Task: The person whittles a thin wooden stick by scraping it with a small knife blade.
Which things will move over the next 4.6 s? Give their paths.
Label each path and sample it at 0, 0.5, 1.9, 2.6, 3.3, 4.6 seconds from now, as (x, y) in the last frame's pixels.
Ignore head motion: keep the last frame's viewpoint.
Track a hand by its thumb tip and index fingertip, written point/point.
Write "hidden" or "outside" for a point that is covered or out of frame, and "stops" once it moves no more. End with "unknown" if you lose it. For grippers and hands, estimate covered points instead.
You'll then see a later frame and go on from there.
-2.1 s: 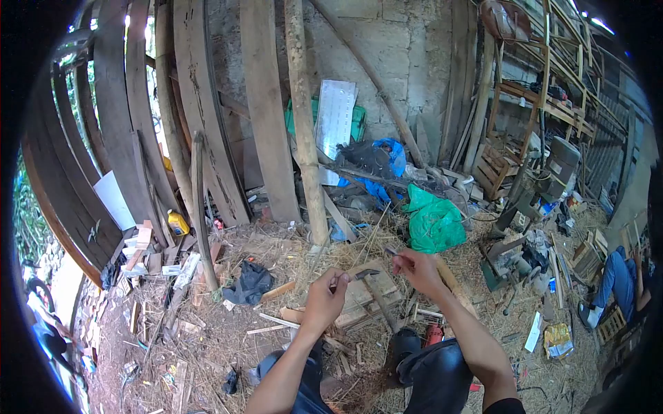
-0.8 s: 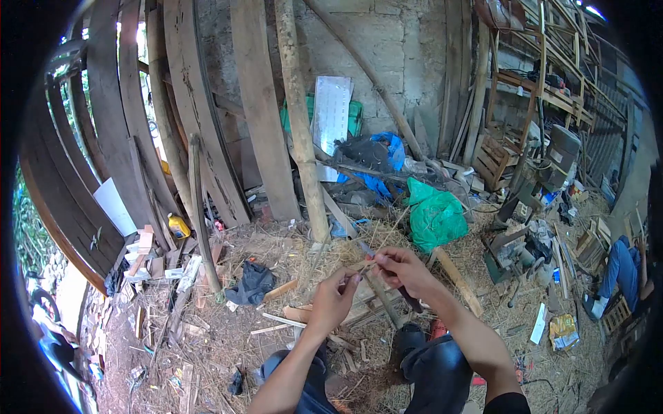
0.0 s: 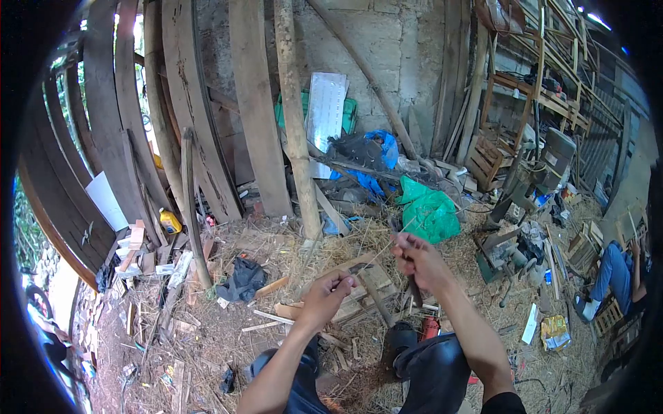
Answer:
small knife with dark handle: (407, 265) (388, 274) (386, 264) (397, 272) (415, 264) (400, 273)
thin wooden stick: (381, 252) (382, 245) (374, 254) (378, 259) (374, 253) (368, 271)
left hand: (352, 280)/(355, 283) (359, 277)/(360, 280) (352, 281)/(352, 283) (350, 285)/(348, 285) (342, 285)/(340, 284) (356, 286)/(352, 285)
right hand: (401, 240)/(396, 243) (376, 257)/(375, 264) (375, 250)/(373, 259) (385, 253)/(381, 260) (414, 231)/(405, 236) (384, 250)/(382, 257)

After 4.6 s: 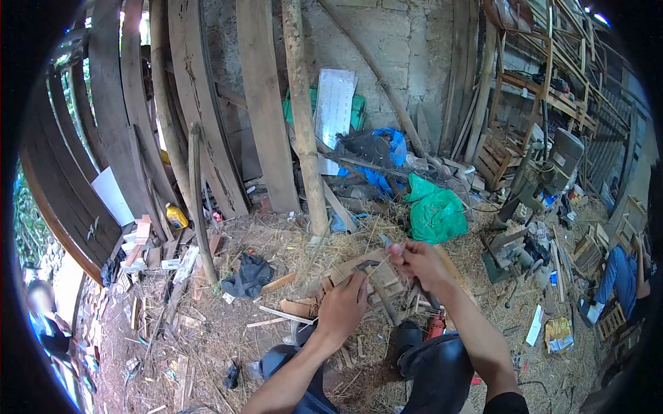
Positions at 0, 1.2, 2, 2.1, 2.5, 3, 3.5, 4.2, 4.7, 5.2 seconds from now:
small knife with dark handle: (409, 271) (390, 285) (390, 279) (393, 280) (430, 265) (394, 277) (393, 281) (403, 279) (412, 269) (385, 281)
thin wooden stick: (377, 269) (371, 266) (369, 264) (369, 265) (364, 261) (374, 258) (367, 263) (364, 262) (380, 268) (369, 265)
left hand: (364, 284)/(360, 283) (363, 275)/(360, 274) (363, 275)/(361, 274) (363, 277)/(361, 277) (347, 274)/(347, 275) (364, 276)/(362, 276) (357, 276)/(360, 279) (354, 275)/(359, 279) (363, 284)/(364, 283) (360, 278)/(362, 281)
right hand: (394, 248)/(391, 255) (370, 266)/(371, 273) (374, 261)/(370, 268) (376, 261)/(373, 268) (426, 233)/(418, 232) (378, 258)/(377, 265) (380, 260)/(370, 260) (392, 251)/(384, 249) (398, 245)/(392, 252) (372, 264)/(366, 268)

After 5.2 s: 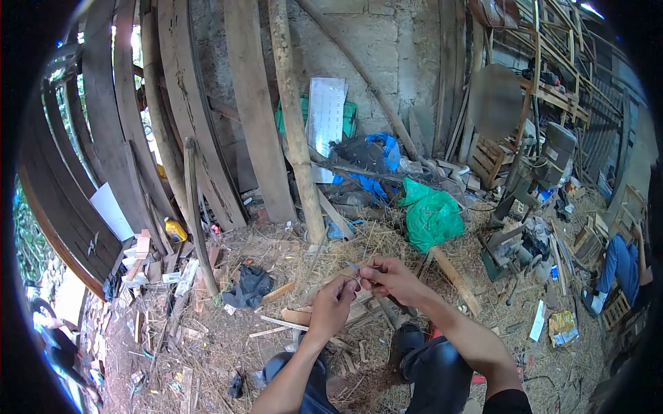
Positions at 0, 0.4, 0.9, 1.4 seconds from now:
small knife with dark handle: (378, 286) (410, 277) (389, 286) (417, 263)
right hand: (364, 270)/(359, 274) (398, 244)/(391, 246) (373, 266)/(371, 272) (409, 241)/(405, 241)

